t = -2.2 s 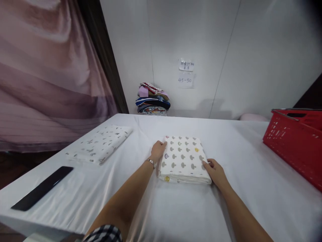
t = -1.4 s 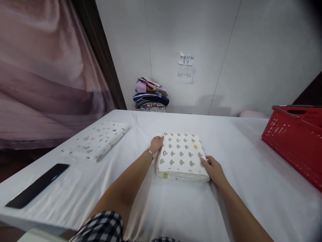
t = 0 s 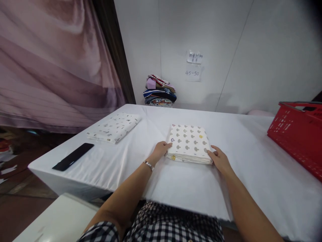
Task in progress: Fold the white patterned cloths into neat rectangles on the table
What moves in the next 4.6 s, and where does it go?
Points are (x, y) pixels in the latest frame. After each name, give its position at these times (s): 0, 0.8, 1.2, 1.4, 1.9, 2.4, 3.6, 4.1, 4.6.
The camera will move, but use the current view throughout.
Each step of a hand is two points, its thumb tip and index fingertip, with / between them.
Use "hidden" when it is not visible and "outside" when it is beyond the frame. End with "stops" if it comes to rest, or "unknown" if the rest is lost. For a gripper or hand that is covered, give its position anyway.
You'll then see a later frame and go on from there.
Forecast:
left hand: (172, 144)/(167, 149) (178, 154)/(180, 153) (179, 153)/(181, 152) (179, 153)/(181, 152) (179, 153)/(181, 153) (179, 154)/(180, 156) (173, 140)/(174, 137) stops
right hand: (208, 151)/(210, 147) (207, 161)/(205, 157) (208, 160)/(205, 155) (207, 160)/(205, 155) (209, 161)/(204, 155) (210, 161)/(207, 157) (191, 133)/(194, 127) (183, 129)/(187, 125) (172, 130)/(174, 126)

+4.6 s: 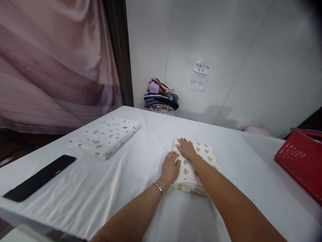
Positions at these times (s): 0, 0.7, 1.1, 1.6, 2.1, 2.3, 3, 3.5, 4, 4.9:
folded cream cloth with mushroom print: (196, 164) (197, 165) (197, 165) (201, 169) (203, 169) (203, 170) (201, 164) (228, 172) (195, 173) (196, 173)
left hand: (178, 161)/(181, 156) (179, 158)/(176, 150) (179, 158)/(170, 151) (189, 165)/(176, 157) (188, 167)/(178, 160) (189, 166)/(183, 164) (181, 164)/(176, 151) (187, 142)/(183, 135) (182, 149)/(177, 150) (180, 147)/(175, 145)
right hand: (177, 145)/(178, 140) (214, 167)/(218, 161) (218, 172)/(221, 167) (221, 173)/(221, 163) (191, 193)/(189, 175) (188, 197)/(189, 176) (222, 175)/(224, 159) (266, 156)/(263, 139) (209, 158)/(217, 152) (214, 156)/(216, 160)

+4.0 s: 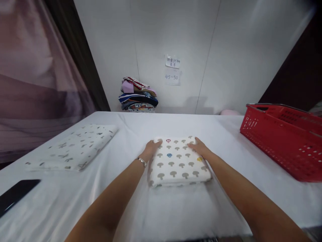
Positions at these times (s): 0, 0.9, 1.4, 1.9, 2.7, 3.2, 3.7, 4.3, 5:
folded cream cloth with mushroom print: (178, 161) (179, 161) (177, 160) (178, 160) (178, 160) (179, 160) (179, 160) (180, 157) (178, 147)
right hand: (188, 144)/(195, 138) (192, 141)/(194, 145) (199, 156)/(198, 158) (199, 156)/(202, 162) (182, 161)/(184, 152) (186, 149)/(187, 143) (191, 144)/(197, 137) (197, 140)/(192, 131) (199, 158)/(195, 152)

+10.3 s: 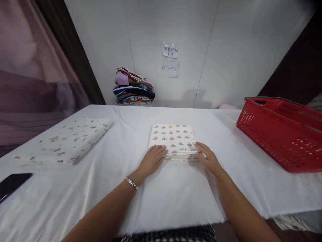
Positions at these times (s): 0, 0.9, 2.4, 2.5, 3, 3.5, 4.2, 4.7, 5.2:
folded cream cloth with mushroom print: (174, 141) (173, 140) (165, 146) (165, 146) (167, 146) (182, 154) stops
left hand: (164, 157)/(169, 151) (163, 157)/(169, 154) (139, 141)/(130, 136) (138, 140)/(128, 136) (145, 145)/(137, 135) (155, 137)/(150, 136) (160, 154)/(160, 159) (160, 158)/(161, 162) (162, 156)/(161, 162)
right hand: (197, 153)/(194, 144) (170, 159)/(170, 145) (177, 147)/(180, 140) (177, 148)/(180, 141) (178, 138)/(182, 133) (199, 155)/(203, 149) (164, 153)/(164, 157) (163, 154)/(163, 156) (165, 155)/(160, 156)

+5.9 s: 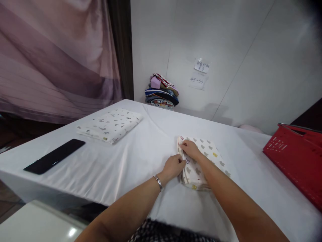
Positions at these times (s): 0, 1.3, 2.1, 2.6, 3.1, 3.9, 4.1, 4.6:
left hand: (184, 161)/(182, 165) (188, 169)/(183, 159) (184, 156)/(177, 149) (186, 154)/(178, 151) (184, 155)/(177, 149) (185, 151)/(179, 149) (184, 154)/(177, 149) (183, 152)/(175, 149)
right hand: (181, 146)/(181, 148) (218, 164)/(223, 158) (219, 160)/(220, 157) (219, 161)/(218, 158) stops

